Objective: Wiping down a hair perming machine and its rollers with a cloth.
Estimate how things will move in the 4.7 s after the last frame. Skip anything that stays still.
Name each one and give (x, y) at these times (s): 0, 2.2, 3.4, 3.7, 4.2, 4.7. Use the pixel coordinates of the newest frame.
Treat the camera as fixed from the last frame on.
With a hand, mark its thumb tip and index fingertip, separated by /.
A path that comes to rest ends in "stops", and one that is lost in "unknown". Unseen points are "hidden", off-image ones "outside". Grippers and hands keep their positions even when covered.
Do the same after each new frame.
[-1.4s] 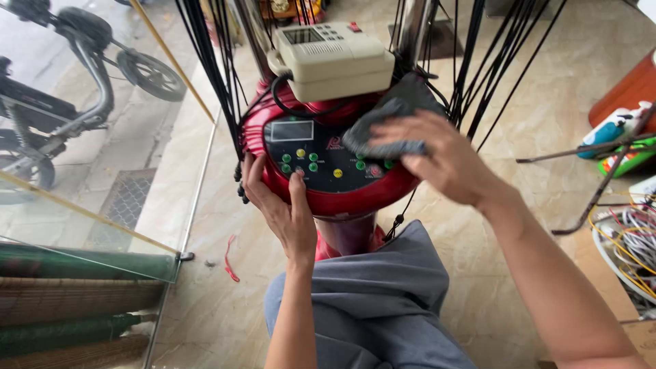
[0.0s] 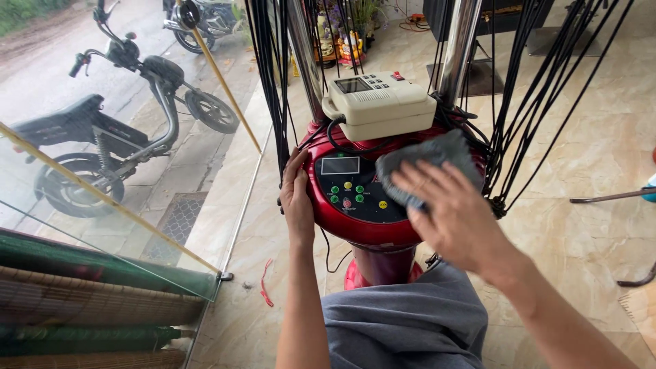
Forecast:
grey-blue cleaning cloth: (428, 164) (637, 332) (436, 154) (382, 179) (358, 166) (383, 170)
left hand: (301, 170)/(306, 152) (462, 269)/(457, 266) (320, 151)/(317, 124) (304, 165)/(305, 140) (301, 168)/(304, 142) (304, 170)/(306, 145)
right hand: (409, 210)/(395, 174) (634, 245)/(621, 259) (432, 186)/(421, 159) (373, 212)/(364, 178) (361, 196)/(349, 164) (376, 202)/(364, 168)

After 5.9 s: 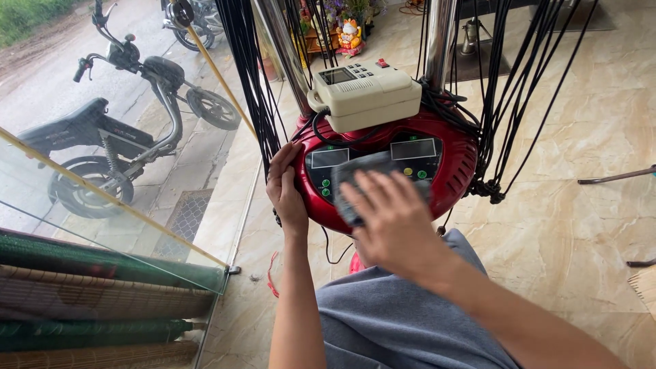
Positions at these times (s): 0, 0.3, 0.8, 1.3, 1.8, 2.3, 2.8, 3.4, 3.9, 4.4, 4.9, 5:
grey-blue cleaning cloth: (369, 184) (326, 171) (427, 150) (386, 203) (336, 205) (361, 218) (299, 178) (414, 219) (356, 189) (440, 182) (510, 251) (521, 252)
red hair perming machine: (381, 166) (381, 166) (381, 166) (381, 166) (394, 175) (390, 168) (383, 168) (389, 174) (410, 171) (367, 158) (364, 138) (352, 137)
left hand: (289, 169)/(289, 145) (290, 170)/(289, 145) (289, 169)/(289, 144) (304, 214)/(296, 190) (368, 230)/(341, 213) (360, 228)/(345, 213) (356, 226)/(344, 211) (363, 236)/(336, 217) (387, 233)/(368, 218) (366, 215)/(333, 207) (344, 196)/(344, 185) (329, 194)/(330, 183)
right hand: (358, 221)/(348, 180) (314, 208)/(312, 169) (432, 191)/(414, 163) (370, 246)/(360, 204) (339, 250)/(314, 218) (362, 266)/(326, 237) (292, 215)/(276, 190) (407, 254)/(379, 235) (338, 237)/(326, 193) (430, 223)/(420, 196) (527, 233)/(509, 224) (523, 228)/(509, 223)

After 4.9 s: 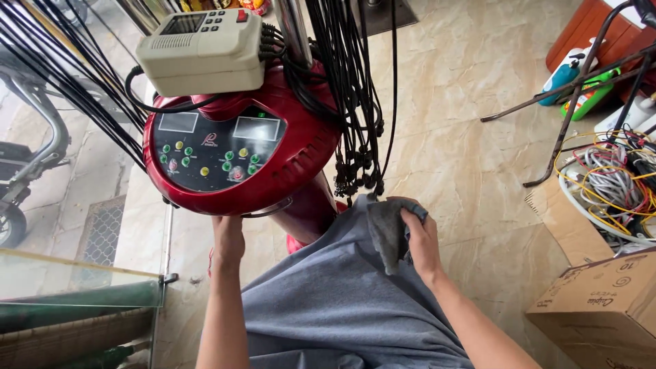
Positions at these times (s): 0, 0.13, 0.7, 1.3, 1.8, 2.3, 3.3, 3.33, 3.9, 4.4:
grey-blue cleaning cloth: (392, 230) (403, 227) (363, 206) (355, 224) (390, 212) (367, 239) (415, 298) (413, 298) (372, 265) (365, 262)
red hair perming machine: (236, 138) (230, 137) (220, 149) (229, 137) (255, 207) stops
bundle of black cables with connectors: (359, 195) (359, 195) (347, 189) (335, 208) (335, 238) (312, 328) (319, 321) (323, 318) (303, 314) (309, 306)
left hand: (235, 202)/(235, 188) (224, 200)/(225, 187) (190, 196)/(190, 187) (216, 190)/(200, 181) (303, 249)/(282, 240) (377, 288)/(371, 265) (326, 272)/(309, 260) (328, 267)/(311, 255) (320, 282)/(325, 266) (338, 287)/(345, 270)
right hand: (402, 210)/(389, 204) (402, 204)/(392, 200) (354, 184)/(359, 163) (337, 205)/(338, 202) (383, 179)/(378, 186) (353, 169)/(339, 184) (423, 275)/(411, 270) (422, 275)/(410, 270) (381, 262)/(375, 250) (360, 242)/(351, 238)

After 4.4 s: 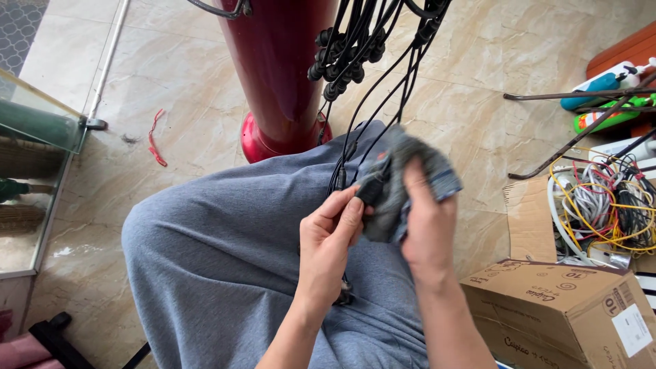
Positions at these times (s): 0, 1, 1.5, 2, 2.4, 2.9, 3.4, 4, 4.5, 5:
grey-blue cleaning cloth: (406, 184) (434, 233) (437, 224) (429, 229) (430, 229) (429, 231) (421, 232) (415, 226) (406, 230) (402, 232)
bundle of black cables with connectors: (354, 210) (366, 214) (374, 217) (374, 218) (375, 217) (376, 216) (370, 218) (370, 222) (369, 221) (362, 232)
left hand: (358, 202)/(368, 187) (394, 213)/(389, 192) (400, 208)/(391, 200) (404, 215)/(393, 194) (401, 215)/(387, 189) (393, 219)/(383, 202) (392, 220)/(380, 202) (363, 207)/(381, 214) (369, 208)/(377, 203) (348, 204)/(359, 213)
right hand: (412, 159)/(399, 152) (430, 210)/(428, 193) (417, 206)/(424, 198) (431, 199)/(427, 193) (421, 205)/(428, 199) (423, 205)/(425, 198) (412, 206)/(418, 200) (415, 193)/(418, 190) (389, 209)/(400, 203) (391, 210)/(396, 202)

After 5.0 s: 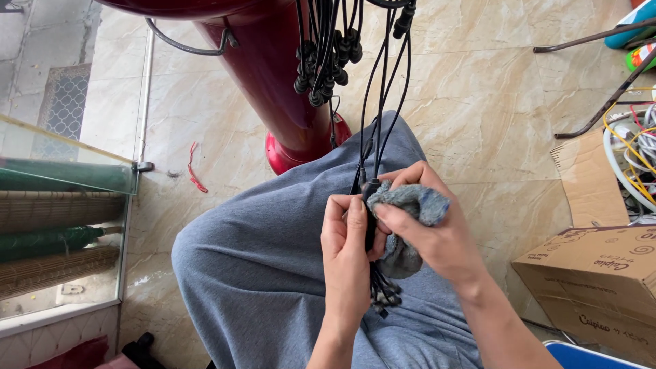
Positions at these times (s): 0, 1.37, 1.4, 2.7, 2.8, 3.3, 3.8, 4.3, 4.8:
grey-blue cleaning cloth: (408, 220) (392, 255) (393, 253) (380, 248) (381, 249) (340, 255) (340, 254) (354, 249) (361, 250)
bundle of black cables with connectors: (371, 225) (342, 234) (341, 235) (326, 241) (324, 240) (315, 256) (310, 258) (316, 251) (317, 240)
left hand: (353, 200)/(366, 207) (311, 191)/(320, 183) (312, 189)/(321, 181) (275, 195)/(282, 180) (274, 196)/(280, 178) (296, 240)/(293, 220) (275, 241)/(285, 224) (316, 248)/(315, 232) (282, 234)/(283, 219)
right hand: (393, 200)/(398, 191) (355, 255)/(357, 249) (357, 253)/(358, 250) (341, 247)/(336, 223) (342, 244)/(339, 223) (317, 260)/(316, 226) (316, 263)/(320, 225) (333, 227)/(338, 216) (345, 238)/(346, 212)

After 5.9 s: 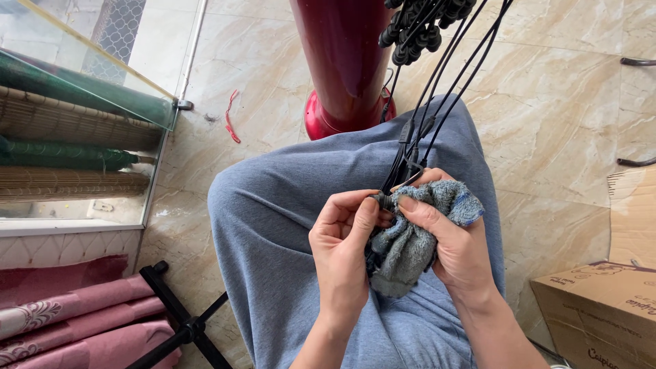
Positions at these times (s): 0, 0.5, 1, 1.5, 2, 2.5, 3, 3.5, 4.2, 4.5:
grey-blue cleaning cloth: (418, 231) (426, 234) (415, 223) (430, 218) (431, 218) (420, 228) (426, 222) (418, 222) (413, 224) (425, 217)
left hand: (371, 202)/(376, 194) (371, 199)/(371, 187) (378, 206)/(377, 194) (375, 189)/(377, 179) (390, 203)/(387, 192) (367, 191)/(375, 182) (389, 204)/(387, 193) (372, 193)/(377, 186) (369, 187)/(374, 186) (383, 197)/(381, 187)
right hand: (410, 200)/(415, 188) (419, 197)/(401, 176) (394, 200)/(403, 186) (409, 202)/(421, 186) (409, 198)/(421, 188) (398, 216)/(407, 198) (405, 198)/(414, 187) (390, 211)/(403, 198) (392, 209)/(409, 199) (404, 202)/(420, 192)

